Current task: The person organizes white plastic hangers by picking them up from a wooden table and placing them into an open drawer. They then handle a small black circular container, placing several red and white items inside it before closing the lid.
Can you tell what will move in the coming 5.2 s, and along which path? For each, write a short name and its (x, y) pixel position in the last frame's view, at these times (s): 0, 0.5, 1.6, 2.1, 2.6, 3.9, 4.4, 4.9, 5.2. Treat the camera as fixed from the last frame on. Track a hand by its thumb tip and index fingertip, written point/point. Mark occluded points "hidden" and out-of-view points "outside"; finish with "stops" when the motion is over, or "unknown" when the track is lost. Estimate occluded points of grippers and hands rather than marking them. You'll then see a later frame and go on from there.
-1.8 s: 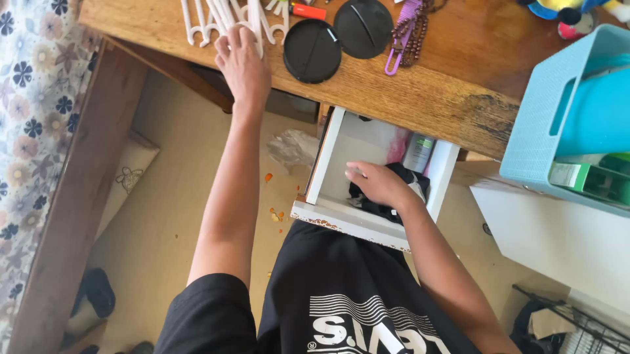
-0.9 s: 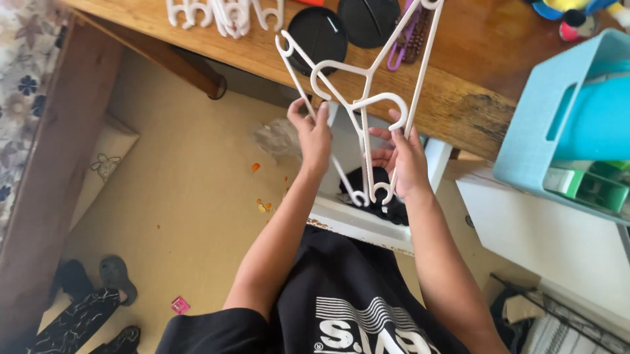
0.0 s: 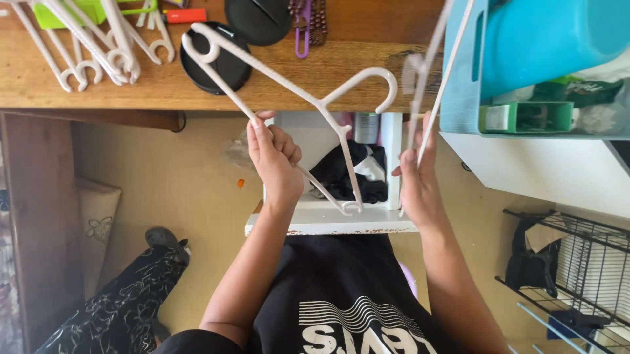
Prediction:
pair of white plastic hangers: (310, 113) (343, 93) (347, 122) (330, 148) (328, 151) (317, 143) (314, 145) (314, 143) (299, 143)
left hand: (257, 121)/(271, 117) (313, 101)/(332, 97) (310, 100)/(324, 125) (310, 143)/(317, 139) (311, 144)/(310, 120) (300, 136)/(296, 127) (298, 143)/(294, 132) (308, 151)/(291, 138) (209, 111)/(210, 109)
right hand: (410, 152)/(430, 120) (331, 177)/(394, 133) (435, 125)/(424, 117) (413, 131)/(392, 138) (387, 137)/(383, 122) (361, 127)/(362, 120) (359, 135)/(357, 127) (355, 141)/(364, 122) (346, 158)/(340, 150)

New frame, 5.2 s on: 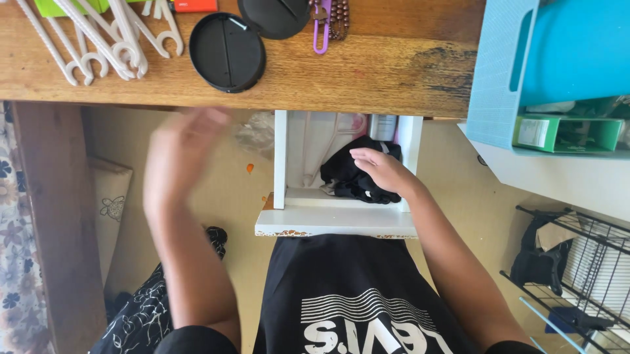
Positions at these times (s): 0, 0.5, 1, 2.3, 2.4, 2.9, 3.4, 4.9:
pair of white plastic hangers: (106, 31) (125, 22) (106, 23) (358, 106) (359, 118) (366, 152) (372, 182) (430, 160)
left hand: (220, 115)/(221, 112) (155, 26)/(119, 9) (136, 17)/(116, 16) (322, 134)/(332, 125) (330, 147)/(338, 143) (365, 171)/(363, 155) (405, 155)/(409, 164) (328, 137)/(308, 109)
right hand: (358, 161)/(352, 151) (287, 116)/(282, 107) (268, 118)/(264, 113) (387, 143)/(365, 149) (389, 147)/(370, 156) (388, 174)/(394, 178) (416, 212)/(412, 207) (441, 156)/(434, 145)

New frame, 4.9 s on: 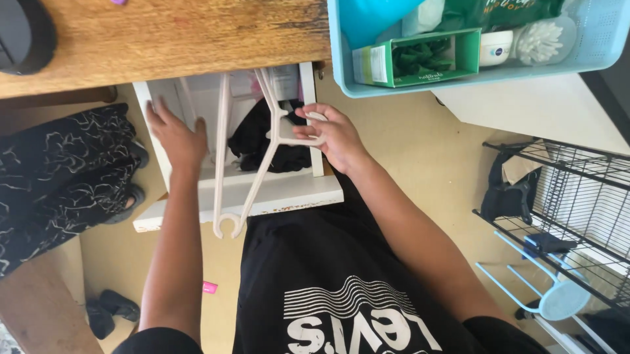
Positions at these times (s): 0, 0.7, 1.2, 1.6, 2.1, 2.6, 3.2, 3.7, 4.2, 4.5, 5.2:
pair of white plastic hangers: (197, 108) (222, 121) (225, 126) (238, 126) (267, 135) (298, 132) (327, 139) (364, 170) (358, 178) (367, 166) (369, 154)
pair of white plastic hangers: (248, 133) (255, 127) (231, 130) (241, 128) (272, 139) (302, 134) (331, 140) (369, 172) (364, 179) (372, 170) (374, 157)
left hand: (201, 121)/(159, 96) (195, 100)/(188, 104) (186, 88)/(210, 105) (194, 87)/(214, 115) (241, 111)/(255, 123) (255, 102)/(271, 120) (222, 80)/(253, 100) (262, 111)/(303, 175) (404, 167)/(379, 155) (423, 173)/(401, 158) (357, 141)/(366, 174)
right hand: (312, 121)/(306, 109) (315, 106)/(311, 93) (290, 102)/(278, 88) (289, 93)/(300, 80) (327, 109)/(326, 109) (312, 142)/(310, 137) (366, 161)/(373, 168) (398, 166)/(408, 180) (388, 183)/(398, 187) (393, 184)/(400, 182) (380, 198)/(377, 201)

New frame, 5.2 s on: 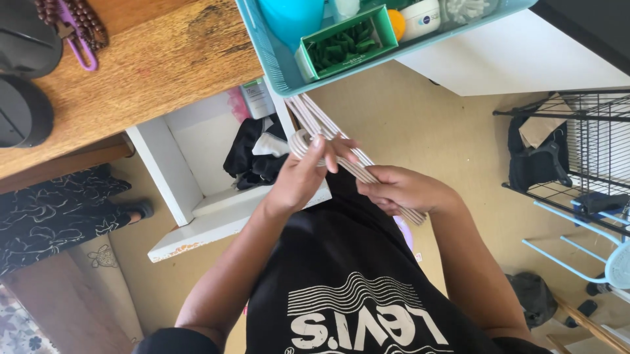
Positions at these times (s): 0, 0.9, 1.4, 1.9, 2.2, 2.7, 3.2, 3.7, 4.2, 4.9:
pair of white plastic hangers: (340, 149) (239, 121) (247, 115) (243, 114) (247, 114) (250, 120) stops
pair of white plastic hangers: (343, 151) (241, 121) (249, 115) (245, 114) (248, 114) (252, 120) stops
left hand: (314, 138)/(331, 168) (184, 125)/(194, 125) (249, 119)/(258, 126) (249, 127)/(236, 125) (253, 133)/(241, 129) (254, 136)/(235, 127) (258, 134)/(254, 134) (256, 133)/(256, 136) (264, 127)/(255, 123) (260, 120)/(256, 118)
right hand: (363, 191)/(362, 194) (241, 147)/(245, 146) (255, 144)/(251, 131) (268, 157)/(261, 136) (275, 170)/(268, 140) (282, 174)/(280, 154) (285, 176)/(281, 156) (281, 177)/(280, 160) (274, 166)/(275, 146) (270, 149)/(262, 135)

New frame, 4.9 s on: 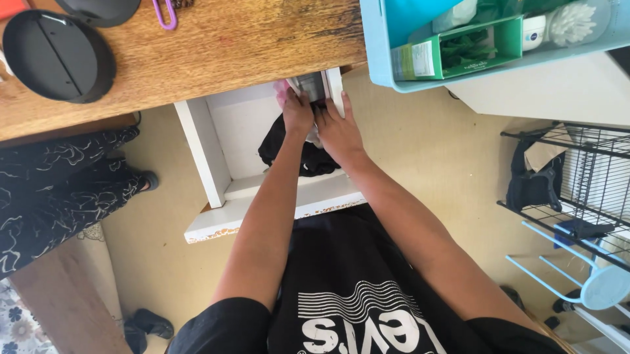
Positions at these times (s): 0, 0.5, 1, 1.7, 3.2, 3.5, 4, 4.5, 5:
pair of white plastic hangers: (305, 93) (311, 100) (322, 105) stops
pair of white plastic hangers: (307, 93) (313, 100) (323, 105) stops
pair of white plastic hangers: hidden hidden outside outside (186, 83) (259, 72) (334, 101) (344, 107) (344, 102)
left hand: (304, 93)/(297, 90) (303, 104)/(297, 105) outside (35, 43)/outside (131, 138)/(108, 126) (197, 118)/(163, 101) (286, 105)/(287, 89) (296, 113)/(300, 102) (300, 113)/(302, 100)
right hand: (324, 124)/(319, 109) (318, 140)/(319, 105) (321, 145)/(323, 127) (264, 140)/(267, 128) (251, 125)/(241, 116) (329, 138)/(316, 126) (379, 141)/(367, 119) (392, 143)/(378, 116) (394, 150)/(375, 122)

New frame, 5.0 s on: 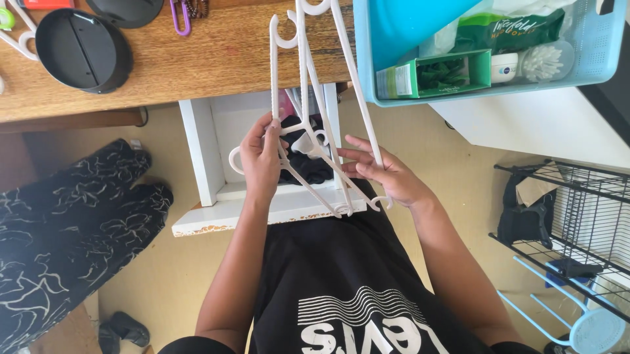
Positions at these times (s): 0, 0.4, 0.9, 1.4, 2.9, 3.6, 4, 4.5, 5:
pair of white plastic hangers: (317, 118) (317, 118) (328, 119) (325, 112) (294, 143) (264, 128) (226, 115) (305, 168) (323, 177)
left hand: (276, 124)/(281, 113) (276, 123)/(277, 116) (268, 127)/(259, 113) (257, 134)/(260, 126) (227, 133)/(241, 123) (175, 122)/(176, 132) (135, 117)/(139, 118) (255, 144)/(268, 146) (253, 73)/(256, 75)
right hand: (360, 166)/(347, 138) (351, 175)/(335, 140) (352, 157)/(342, 146) (349, 139)/(343, 129) (319, 152)/(308, 145) (287, 136)/(305, 97) (247, 114)/(242, 105) (328, 166)/(332, 170) (340, 177)/(336, 187)

